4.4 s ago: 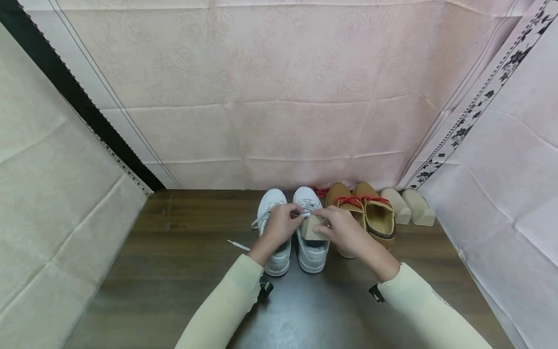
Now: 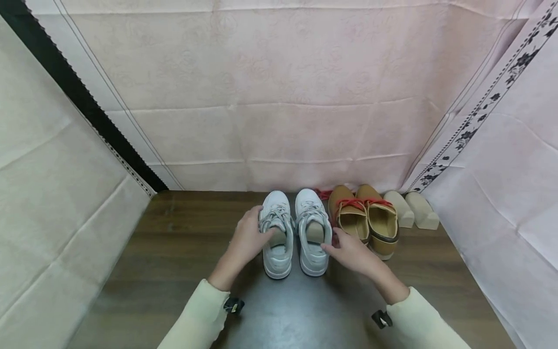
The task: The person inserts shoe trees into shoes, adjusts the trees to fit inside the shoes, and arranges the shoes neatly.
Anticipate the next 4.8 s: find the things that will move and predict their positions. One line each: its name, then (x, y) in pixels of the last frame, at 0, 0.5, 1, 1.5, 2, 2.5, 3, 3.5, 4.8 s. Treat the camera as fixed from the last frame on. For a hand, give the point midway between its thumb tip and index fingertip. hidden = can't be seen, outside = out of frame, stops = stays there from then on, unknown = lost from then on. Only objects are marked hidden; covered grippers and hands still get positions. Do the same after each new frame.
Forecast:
white sneaker: (276, 235) (276, 234) (276, 234) (268, 233) (254, 231) (235, 230) (219, 228) (211, 226) (210, 227)
white sneaker: (313, 233) (312, 232) (306, 235) (298, 233) (284, 231) (266, 228) (254, 227) (247, 226) (246, 226)
beige foam shoe tree: (315, 232) (315, 232) (307, 234) (299, 232) (284, 229) (266, 226) (253, 225) (246, 224) (245, 226)
left hand: (267, 217) (265, 232) (265, 232) (256, 231) (241, 228) (221, 228) (206, 228) (196, 225) (213, 200)
right hand: (324, 237) (320, 236) (312, 238) (307, 235) (292, 231) (273, 228) (260, 226) (253, 225) (316, 217)

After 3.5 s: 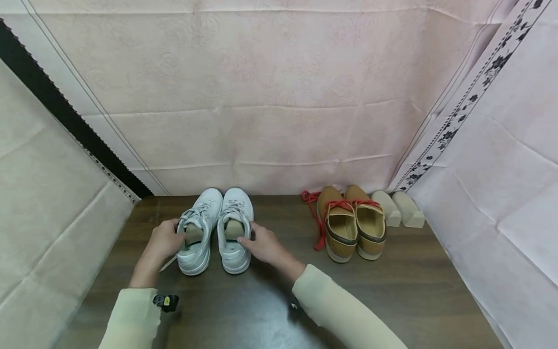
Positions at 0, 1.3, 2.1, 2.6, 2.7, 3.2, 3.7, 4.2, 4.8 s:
tan shoe with red laces: (337, 224) (337, 224) (337, 224) (337, 226) (337, 226) (335, 226) (326, 230) (311, 235) (293, 240)
tan shoe with red laces: (367, 222) (367, 222) (367, 222) (365, 221) (365, 221) (364, 222) (356, 227) (342, 231) (324, 235)
left hand: (182, 231) (200, 205) (250, 213) (276, 218) (279, 218) (282, 218) (283, 221) (280, 223) (276, 227)
right hand: (242, 229) (305, 219) (345, 222) (354, 223) (353, 223) (351, 224) (342, 227) (326, 232) (305, 238)

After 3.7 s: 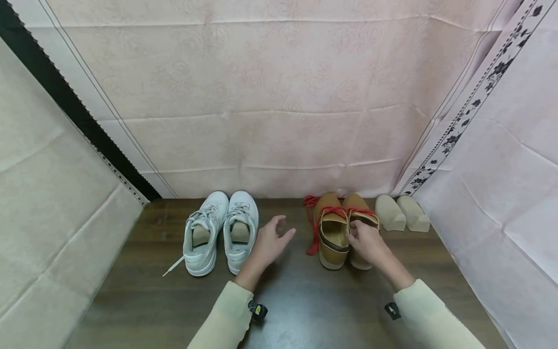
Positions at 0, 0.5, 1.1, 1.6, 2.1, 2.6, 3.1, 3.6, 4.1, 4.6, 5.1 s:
tan shoe with red laces: (331, 231) (317, 235) (299, 240) (291, 242) (291, 241) (291, 241) (290, 241) (290, 241) (287, 244) stops
tan shoe with red laces: (361, 229) (347, 233) (329, 236) (321, 238) stops
left hand: (288, 223) (286, 225) (282, 229) (280, 229) (279, 226) (279, 224) (279, 225) (278, 225) (274, 226) stops
right hand: (347, 230) (331, 234) (311, 240) (304, 241) (302, 242) (302, 243) (306, 240) (317, 249) (319, 251) (354, 228) (392, 212)

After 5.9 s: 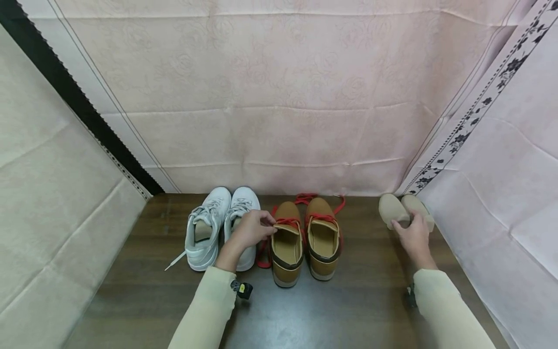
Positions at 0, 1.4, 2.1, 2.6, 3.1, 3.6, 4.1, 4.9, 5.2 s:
beige foam shoe tree: (393, 211) (392, 211) (389, 210) (385, 209) (378, 209) (366, 212) (352, 219) (331, 234) (322, 239)
right hand: (401, 217) (402, 219) (399, 217) (397, 215) (390, 216) (379, 219) (367, 224) (348, 234) (340, 239)

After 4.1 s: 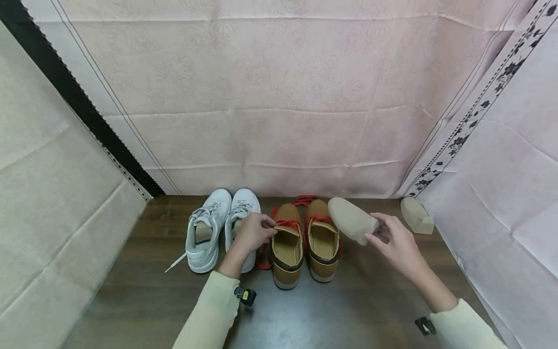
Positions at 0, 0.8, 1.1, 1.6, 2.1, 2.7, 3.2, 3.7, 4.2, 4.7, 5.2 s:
beige foam shoe tree: (352, 220) (332, 235) (324, 240) (311, 250) (304, 256) (292, 254) (287, 250) (288, 249) stops
right hand: (367, 225) (349, 236) (341, 240) (327, 248) (315, 253) (300, 250) (294, 246) (291, 243) (288, 241) stops

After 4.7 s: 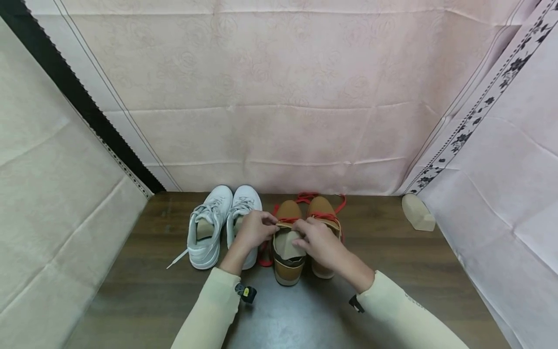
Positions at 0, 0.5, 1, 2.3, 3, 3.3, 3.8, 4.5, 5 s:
left hand: (277, 226) (277, 226) (277, 226) (277, 226) (277, 227) (277, 227) (273, 224) (291, 216) (311, 211)
right hand: (289, 238) (289, 237) (288, 239) (287, 232) (287, 232) (287, 233) (299, 225) (352, 217) (370, 215)

